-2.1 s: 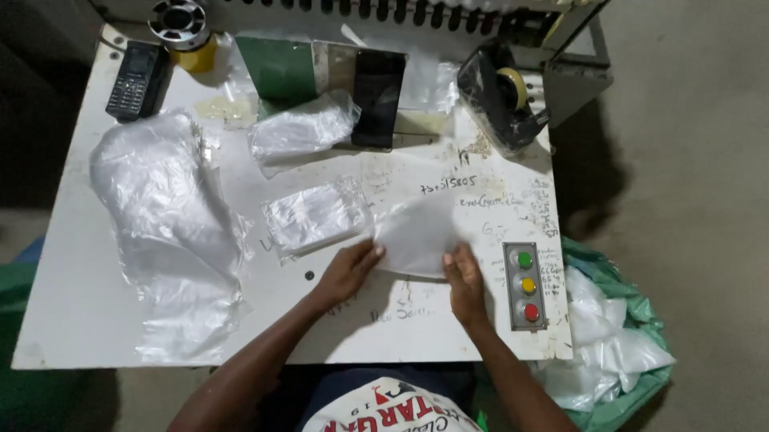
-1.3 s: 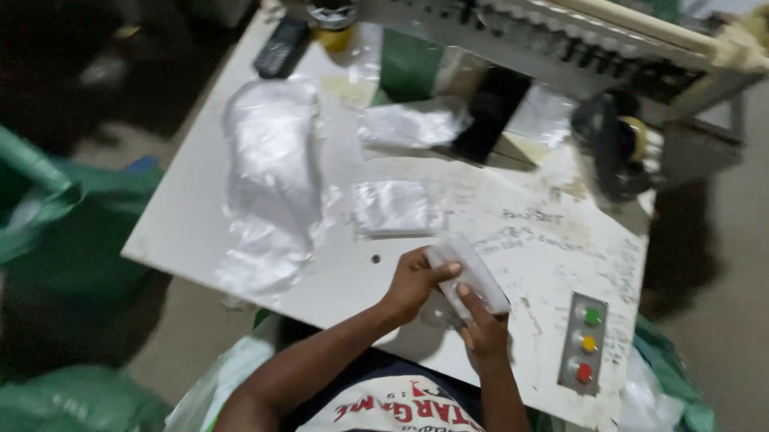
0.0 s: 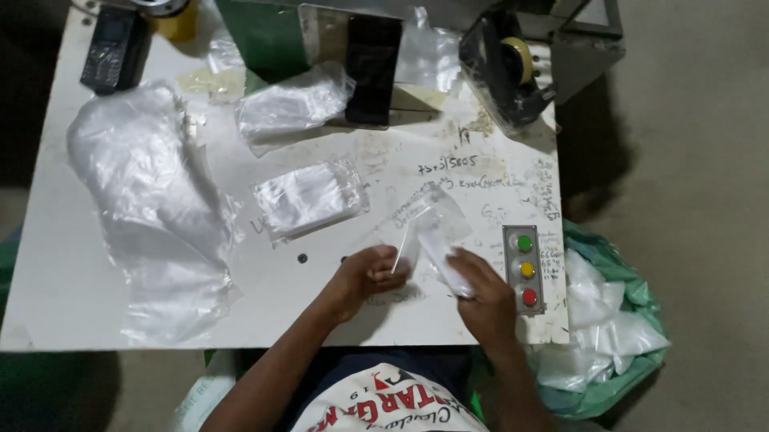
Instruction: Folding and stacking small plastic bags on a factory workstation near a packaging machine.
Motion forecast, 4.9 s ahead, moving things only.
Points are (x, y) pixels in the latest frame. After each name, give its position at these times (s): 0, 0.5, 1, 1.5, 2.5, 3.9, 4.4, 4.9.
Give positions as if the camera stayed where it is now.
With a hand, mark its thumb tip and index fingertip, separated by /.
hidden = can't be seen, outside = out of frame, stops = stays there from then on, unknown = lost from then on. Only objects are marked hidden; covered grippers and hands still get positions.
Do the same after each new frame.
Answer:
folded bundle of clear plastic bags: (442, 258) (446, 249) (458, 254) (429, 237) (395, 237) (394, 317) (387, 309) (361, 238)
single clear wrapper bag: (415, 230) (406, 231) (388, 233) (428, 219) hidden hidden hidden hidden
left hand: (388, 250)/(397, 255) (363, 233)/(377, 245) (377, 245)/(368, 238) (393, 236)/(408, 222) (423, 275)/(423, 242) (395, 301)/(385, 278) (382, 288)/(377, 295) (366, 258)/(366, 249)
right hand: (457, 283)/(445, 266) (471, 270)/(441, 244) (451, 254)/(462, 234) (422, 264)/(416, 245) (435, 238)/(416, 234) (405, 286)/(399, 280) (424, 284)/(413, 281) (550, 67)/(545, 77)

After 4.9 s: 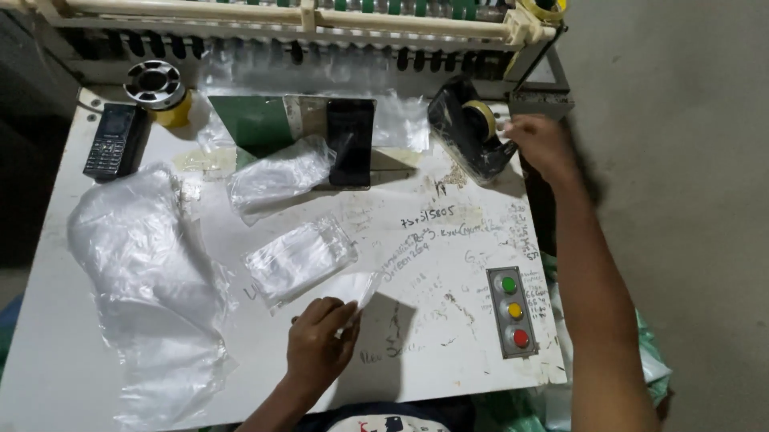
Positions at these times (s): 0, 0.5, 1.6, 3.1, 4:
folded bundle of clear plastic bags: (348, 296) (359, 285) (432, 288) (432, 288) (425, 291)
wrapped packet of plastic bags: (300, 260) (300, 260) (360, 350) (318, 287) hidden
left hand: (355, 315)/(355, 306) (382, 305)/(382, 304) (340, 324)/(337, 301) (329, 306)/(324, 297) (376, 305)/(367, 279)
right hand: (505, 126)/(502, 133) (399, 274)/(399, 282) (369, 323)/(365, 300) (525, 180)/(527, 189) (420, 303)/(453, 272)

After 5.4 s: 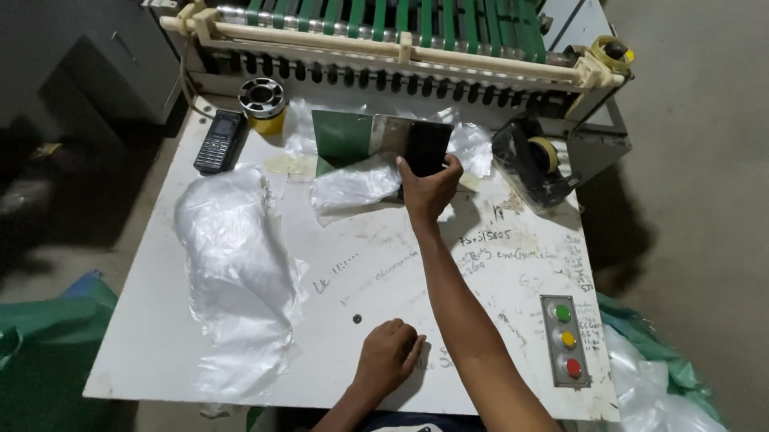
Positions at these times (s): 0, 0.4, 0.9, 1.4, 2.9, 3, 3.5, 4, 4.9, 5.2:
folded bundle of clear plastic bags: hidden hidden hidden hidden (455, 286) (436, 294) (414, 286) (432, 314) (538, 320) (447, 319)
left hand: (421, 339)/(410, 345) (421, 337)/(411, 343) (312, 213)/(308, 206) (272, 99)/(295, 146) (428, 288)/(427, 278) (423, 297)/(421, 295) (405, 260)/(385, 243) (413, 321)/(401, 298) (403, 293)/(423, 303) (402, 329)/(389, 316)
right hand: (402, 160)/(446, 157) (404, 158)/(443, 161) (495, 183)/(508, 189) (497, 131)/(488, 158) (466, 282)/(464, 270) (471, 306)/(441, 287) (419, 315)/(416, 287) (426, 340)/(433, 313) (513, 315)/(527, 302) (462, 336)/(445, 315)

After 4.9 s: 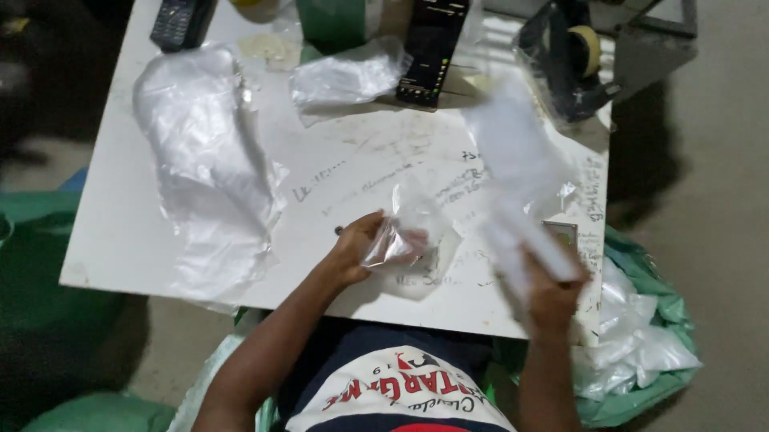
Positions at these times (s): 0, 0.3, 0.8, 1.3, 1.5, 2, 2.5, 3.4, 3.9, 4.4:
folded bundle of clear plastic bags: (529, 250) (431, 241) (459, 244) (456, 231) (435, 208) (408, 203) (362, 203) (334, 171) stops
stack of clear plastic bags: (519, 150) (519, 150) (519, 150) (519, 150) (519, 150) (519, 150) (519, 150) (503, 153) (488, 208) (481, 207)
single clear wrapper bag: (412, 240) (403, 230) (422, 248) (419, 206) (428, 193) hidden hidden hidden hidden hidden
left hand: (387, 211)/(408, 223) (381, 248)/(371, 234) (416, 245)/(399, 242) (407, 232)/(414, 219) (442, 230)/(443, 224) (431, 273)/(439, 263) (357, 211)/(359, 180) (385, 202)/(373, 169) (474, 223)/(437, 195) (460, 220)/(454, 217)
right hand: (502, 242)/(520, 229) (445, 260)/(429, 237) (458, 265)/(461, 246) (451, 241)/(460, 221) (439, 222)/(445, 214) (436, 218)/(424, 222) (412, 156)/(424, 128) (491, 164)/(529, 140) (473, 211)/(497, 202) (506, 237)/(503, 225)

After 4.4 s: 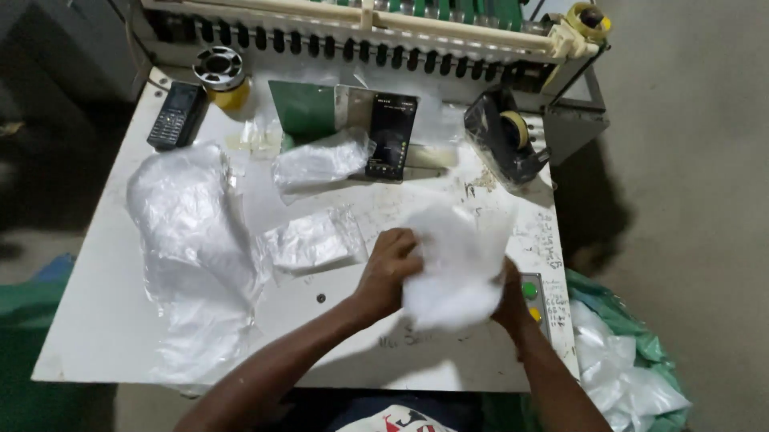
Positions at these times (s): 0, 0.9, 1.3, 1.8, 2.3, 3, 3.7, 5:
stack of clear plastic bags: (454, 264) (413, 271) (434, 291) (428, 306) (555, 304) (460, 313) (470, 269) (441, 300)
single clear wrapper bag: hidden hidden hidden (230, 330) (439, 304) (435, 279) (456, 256) hidden
left hand: (435, 278)/(429, 275) (412, 269)/(402, 266) (333, 293)/(327, 277) (233, 312)/(230, 312) (414, 270)/(435, 290) (427, 292)/(424, 286) (447, 278)/(449, 271) (422, 300)/(418, 258)
right hand: (485, 291)/(480, 279) (410, 284)/(417, 267) (428, 296)/(433, 280) (432, 310)/(432, 290) (553, 311)/(564, 298) (468, 309)/(474, 288) (470, 282)/(475, 275) (387, 277)/(398, 237)

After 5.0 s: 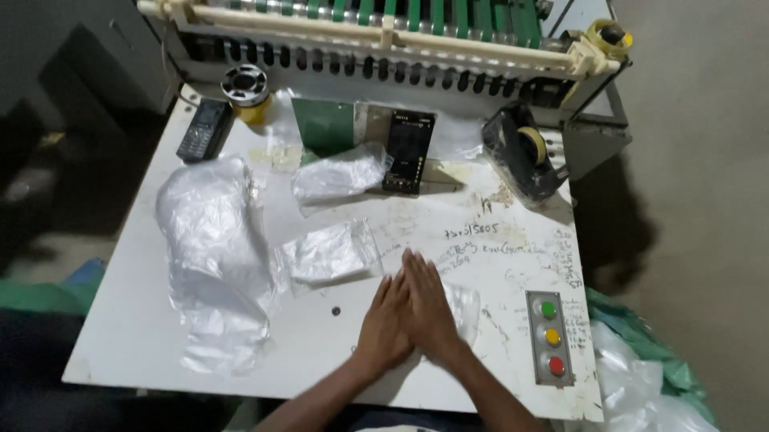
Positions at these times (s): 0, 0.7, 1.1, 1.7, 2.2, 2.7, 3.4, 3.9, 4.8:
folded bundle of clear plastic bags: (329, 252) (329, 252) (329, 252) (329, 252) (329, 252) (329, 252) (329, 252) (408, 338) (409, 372)
stack of clear plastic bags: (447, 314) (436, 333) (413, 372) (414, 382) (398, 299) (405, 297) (447, 302) (472, 271) (472, 271)
left hand: (428, 314)/(425, 271) (420, 294)/(423, 304) (410, 334)/(407, 328) (408, 355)/(399, 343) (403, 325)/(403, 317) (422, 319)/(421, 317) (395, 282)/(393, 270) (382, 308)/(383, 306) (398, 344)/(389, 343)
right hand: (393, 291)/(405, 250) (445, 340)/(446, 319) (423, 334)/(422, 331) (421, 357)/(433, 367) (575, 148)/(554, 167) (562, 211)/(555, 213) (450, 300)/(460, 288) (413, 339)/(417, 318) (410, 343)/(424, 350)

